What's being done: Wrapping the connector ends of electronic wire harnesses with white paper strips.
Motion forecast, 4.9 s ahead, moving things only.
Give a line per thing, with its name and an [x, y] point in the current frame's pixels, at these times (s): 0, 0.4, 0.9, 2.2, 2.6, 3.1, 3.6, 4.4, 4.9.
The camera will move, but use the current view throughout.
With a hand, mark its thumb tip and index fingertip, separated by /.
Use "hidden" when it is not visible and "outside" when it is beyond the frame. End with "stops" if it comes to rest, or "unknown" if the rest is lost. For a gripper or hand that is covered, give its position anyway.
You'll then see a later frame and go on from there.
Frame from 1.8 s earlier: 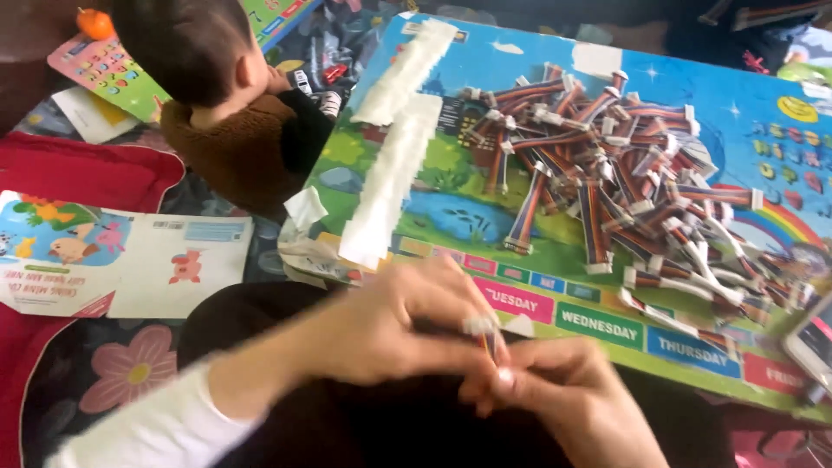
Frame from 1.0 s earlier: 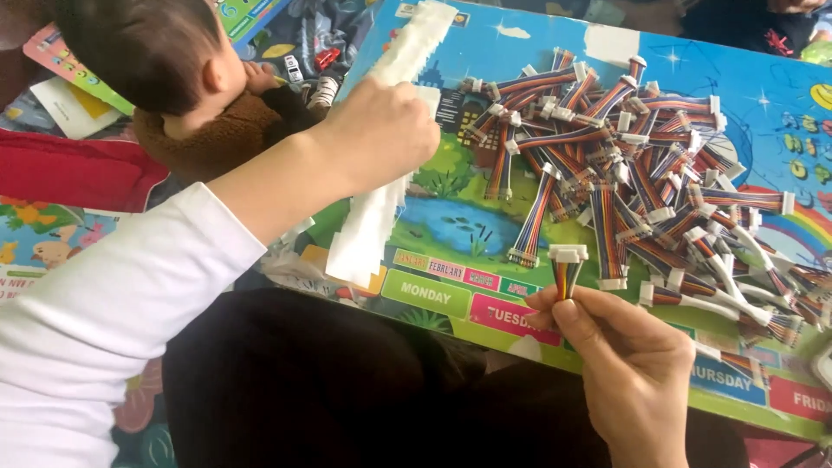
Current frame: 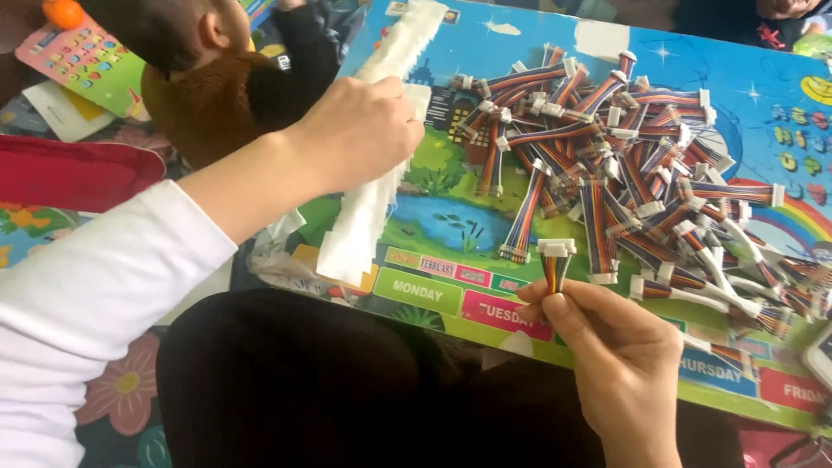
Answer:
multicolored wire harness: [555, 273] [553, 273] [547, 276] [593, 286] [601, 292] [619, 291] [609, 297] [465, 201] [460, 188]
long strip of white paper pieces: [370, 195] [370, 195] [370, 195] [375, 156] [379, 97] [484, 11] [424, 152] [428, 296] [428, 296]
small white paper piece: hidden hidden hidden [540, 261] [550, 259] [567, 254] [560, 260] [407, 222] [320, 83]
left hand: [399, 131]/[392, 135] [397, 114]/[388, 117] [404, 39]/[403, 37] [310, 215]/[327, 218] [345, 59]/[348, 59] [337, 3]/outside [381, 192]/[411, 166] [386, 223]/[400, 194] [318, 87]/[306, 90]
right hand: [559, 308]/[552, 282] [556, 308]/[551, 281] [553, 311]/[545, 286] [597, 315]/[588, 312] [603, 321]/[590, 322] [612, 319]/[593, 315] [607, 326]/[598, 328] [478, 221]/[462, 221] [465, 214]/[452, 214]

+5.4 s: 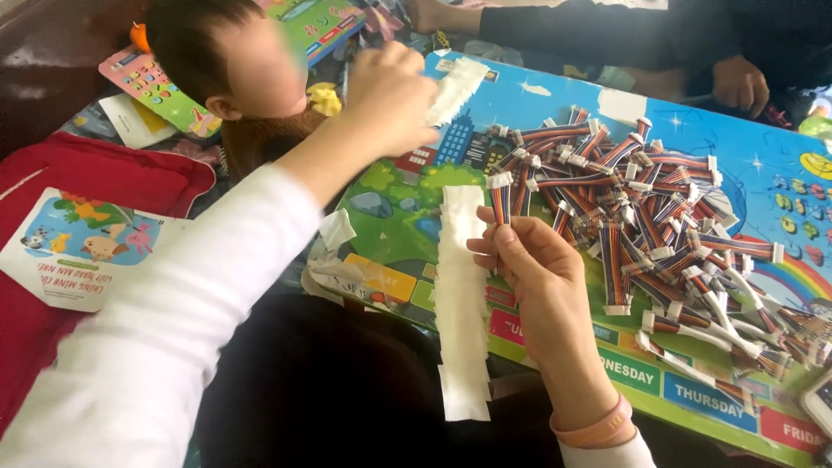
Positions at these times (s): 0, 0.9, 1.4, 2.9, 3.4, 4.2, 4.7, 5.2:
multicolored wire harness: [502, 208] [501, 216] [507, 213] [524, 357] [595, 330] [562, 304] [532, 294] [499, 284]
shorter strip of white paper pieces: [452, 91] [462, 31] [439, 193] [416, 225] stops
left hand: [429, 131]/[423, 100] [431, 13]/[433, 21] [421, 256]/[436, 250] [450, 231]/[448, 235] [478, 242]/[469, 240] [444, 336]/[442, 329] [465, 246]/[457, 243] [461, 275]/[466, 276]
right hand: [504, 235]/[491, 234] [504, 240]/[485, 241] [509, 240]/[498, 244] [510, 349]/[507, 326] [570, 348]/[568, 342] [550, 334]/[535, 317] [525, 325]/[513, 322] [494, 315]/[495, 316]

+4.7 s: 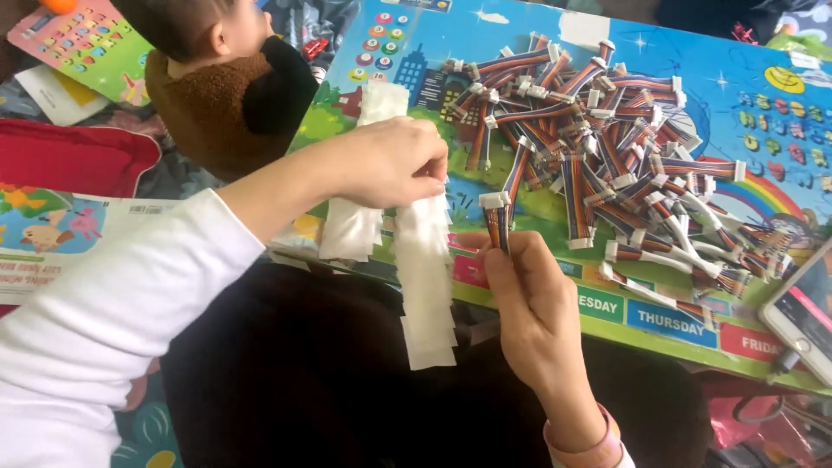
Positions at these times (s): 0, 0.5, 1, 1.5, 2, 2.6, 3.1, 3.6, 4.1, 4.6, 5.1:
multicolored wire harness: [498, 227] [462, 219] [496, 212] [514, 256] [533, 317] [642, 348] [673, 374] [566, 369] [546, 397] [595, 363] [605, 354]
small white paper piece: hidden hidden hidden hidden outside [522, 343] [541, 380] [575, 249] [583, 284] [578, 307] [592, 381]
left hand: [430, 186]/[422, 184] [423, 214]/[428, 216] [400, 286]/[412, 280] [420, 384]/[446, 362] outside [495, 360]/[517, 324] [530, 419]/[537, 320] [555, 358]/[557, 276] [550, 408]/[585, 307] [546, 380]/[558, 329] [623, 395]/[600, 401]
right hand: [491, 260]/[480, 259] [459, 253]/[460, 254] [485, 249]/[478, 249] [494, 301]/[493, 278] [508, 346]/[508, 323] [567, 376]/[604, 367] [579, 401]/[631, 397] [569, 392]/[532, 376] [543, 418]/[514, 415] [601, 408]/[572, 414] [595, 403]/[597, 367]

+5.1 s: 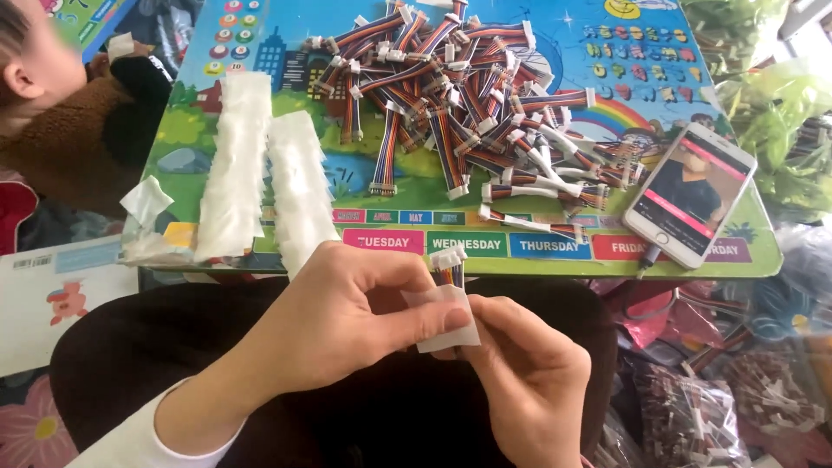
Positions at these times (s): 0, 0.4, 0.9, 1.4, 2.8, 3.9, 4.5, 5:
multicolored wire harness: [452, 292] [451, 282] [430, 319] [441, 341] hidden hidden hidden hidden
multicolored wire harness: [387, 149] [387, 149] [387, 149] [387, 149] [387, 149] [362, 353] [330, 331] [316, 326]
small white paper piece: [445, 320] [440, 304] [447, 298] [428, 340] hidden hidden hidden hidden
left hand: [453, 322]/[441, 333] [449, 313]/[440, 314] [392, 321]/[411, 350] [422, 359]/[444, 357] [432, 302]/[416, 302] [315, 333]/[334, 300] [260, 248]/[259, 253] [291, 251]/[281, 257]
right hand: [463, 340]/[461, 307] [465, 324]/[451, 313] [462, 350]/[479, 342] [454, 362]/[469, 327] [466, 321]/[454, 309] [364, 374]/[340, 390] [334, 338]/[322, 329] [326, 325]/[315, 318]

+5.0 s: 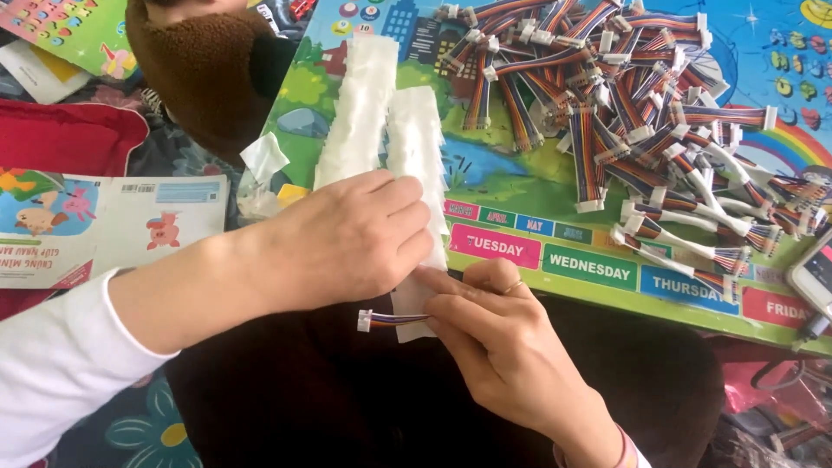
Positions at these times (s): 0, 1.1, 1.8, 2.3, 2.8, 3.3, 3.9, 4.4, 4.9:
multicolored wire harness: [413, 319] [647, 370] [582, 331] [532, 335] [553, 406] [546, 399] [579, 371] hidden hidden
multicolored wire harness: [584, 157] [584, 157] [584, 157] [584, 157] [584, 157] [584, 157] [584, 157] [594, 170] [574, 223]
small white paper piece: hidden [535, 275] [535, 328] [513, 330] [537, 349] [530, 377] hidden hidden hidden
left hand: [408, 237]/[399, 243] [503, 300]/[505, 248] [553, 340]/[526, 327] [564, 291]/[536, 283] [510, 395]/[540, 387] [543, 420]/[545, 411] [524, 355]/[526, 349] [617, 185]/[632, 190] [641, 240]/[662, 189]
right hand: [437, 326]/[428, 317] [618, 362]/[601, 361] [559, 365]/[558, 311] [534, 382]/[546, 367] [533, 390]/[554, 399] [564, 390]/[557, 370] [547, 378]/[555, 352] [773, 235]/[766, 216] [617, 279]/[605, 231]

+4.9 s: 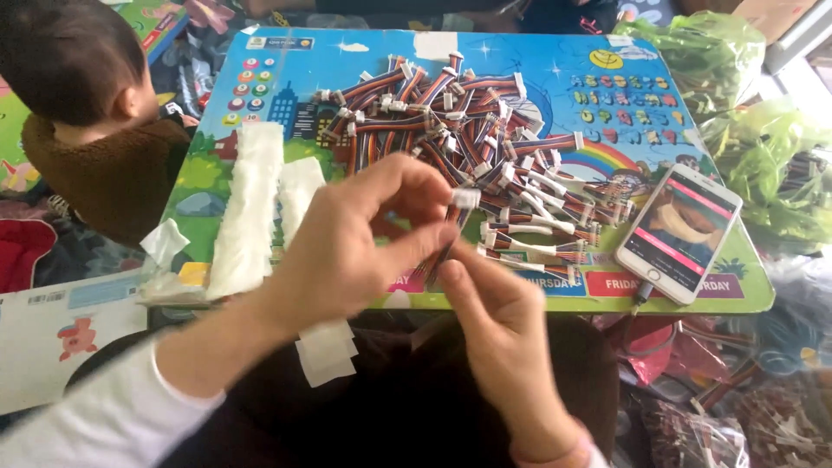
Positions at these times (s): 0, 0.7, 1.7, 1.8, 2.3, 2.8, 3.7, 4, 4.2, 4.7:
multicolored wire harness: [446, 241] [377, 343] [339, 325] [340, 325] [343, 316] [372, 338] [409, 323] [408, 314] [409, 312] [404, 349]
small white paper piece: hidden hidden hidden hidden hidden [231, 245] [411, 361] [401, 337] [402, 331] [426, 328]
left hand: [446, 240]/[445, 203] [279, 350]/[283, 339] [295, 300]/[285, 303] [295, 296]/[288, 296] [298, 303]/[295, 300] [261, 225]/[252, 226] [407, 367]/[398, 374] [410, 340]/[395, 347] [413, 338]/[397, 341] [355, 383]/[400, 369]
right hand: [453, 274]/[444, 240] [386, 377]/[371, 387] [353, 340]/[338, 348] [352, 339]/[337, 347] [356, 337]/[341, 334] [391, 362]/[368, 359] [430, 365]/[423, 334] [433, 366]/[414, 332] [431, 350]/[423, 336] [433, 375]/[445, 368]

